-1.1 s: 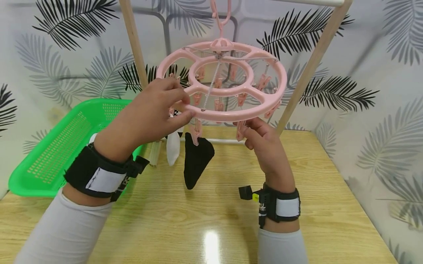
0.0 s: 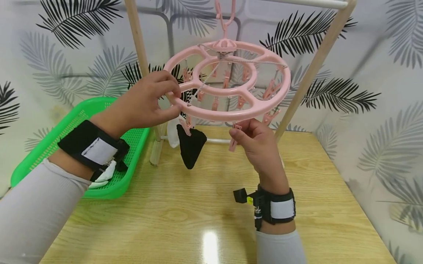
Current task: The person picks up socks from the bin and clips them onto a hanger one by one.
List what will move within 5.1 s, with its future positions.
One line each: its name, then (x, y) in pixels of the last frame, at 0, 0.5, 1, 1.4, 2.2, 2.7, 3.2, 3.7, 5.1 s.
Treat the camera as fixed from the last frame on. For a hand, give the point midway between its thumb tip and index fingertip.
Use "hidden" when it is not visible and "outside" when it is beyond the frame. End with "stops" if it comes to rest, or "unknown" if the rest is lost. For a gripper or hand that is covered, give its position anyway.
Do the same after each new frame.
black sock: (117, 147) (117, 147) (117, 147) (121, 161) (125, 153) (132, 128) (169, 165) (199, 167) (214, 177)
left hand: (183, 106) (179, 98) (142, 117) (137, 143) (131, 136) (133, 111) (177, 132) (199, 143) (213, 154)
right hand: (231, 131) (225, 132) stops

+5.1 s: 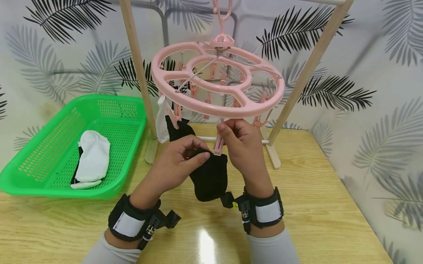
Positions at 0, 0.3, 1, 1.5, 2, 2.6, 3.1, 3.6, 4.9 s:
black sock: (210, 175) (202, 176) (214, 175) (211, 172) (206, 173) (209, 173) (205, 167) (174, 144) (174, 144)
left hand: (210, 152) (211, 153) (209, 156) (211, 152) (210, 147) (209, 146) (203, 143) (211, 119) (199, 117)
right hand: (219, 130) (219, 130) (218, 131) (216, 132) (217, 132) (213, 131) (209, 132) (209, 133) (219, 134)

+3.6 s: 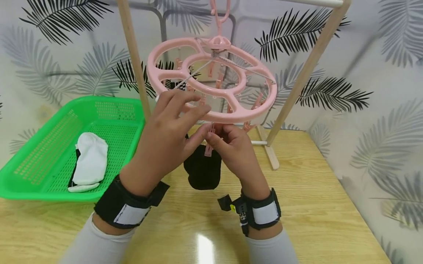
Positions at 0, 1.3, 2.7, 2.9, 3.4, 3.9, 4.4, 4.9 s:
left hand: (210, 120) (198, 118) (185, 115) (182, 113) (174, 109) (152, 91) (113, 111) (106, 132)
right hand: (208, 134) (218, 135) (228, 130) (226, 131) (222, 131) (221, 132) (218, 131) (217, 133)

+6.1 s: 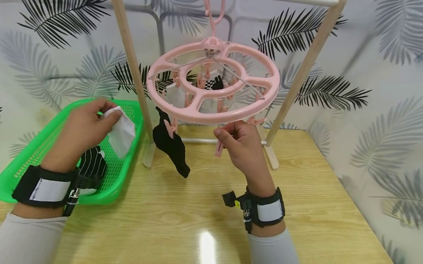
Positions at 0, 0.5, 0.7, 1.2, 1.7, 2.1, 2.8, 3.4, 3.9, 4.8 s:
white sock: (121, 132) (155, 159) (179, 161) (203, 172) (204, 175) (211, 172) (206, 170) (183, 159) stops
left hand: (128, 114) (160, 125) (181, 136) (206, 149) (207, 150) (206, 145) (202, 144) (189, 131) (195, 117) (191, 120)
right hand: (217, 133) (215, 133) (216, 131) (215, 132) (214, 134) (213, 132) (209, 133) (208, 133) (208, 134) (211, 132)

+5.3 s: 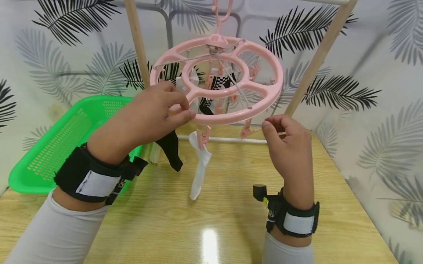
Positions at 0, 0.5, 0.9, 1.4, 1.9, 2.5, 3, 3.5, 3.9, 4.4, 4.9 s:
black sock with white stripes: (97, 163) (97, 163) (97, 163) (97, 163) (97, 163) (97, 163) (103, 162) (107, 162) (118, 153) (142, 137) (168, 151)
left hand: (192, 118) (184, 113) (179, 108) (177, 107) (176, 102) (128, 114) unknown
right hand: (261, 122) (231, 129) (229, 132) (234, 131) (235, 130) (234, 131) (233, 133) (234, 133) (234, 132) (232, 133) (232, 129)

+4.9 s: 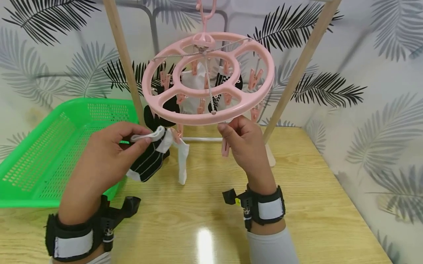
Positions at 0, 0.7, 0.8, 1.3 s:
black sock with white stripes: (149, 158) (200, 178) (202, 179) hidden
left hand: (157, 136) (207, 161) (208, 161) unknown

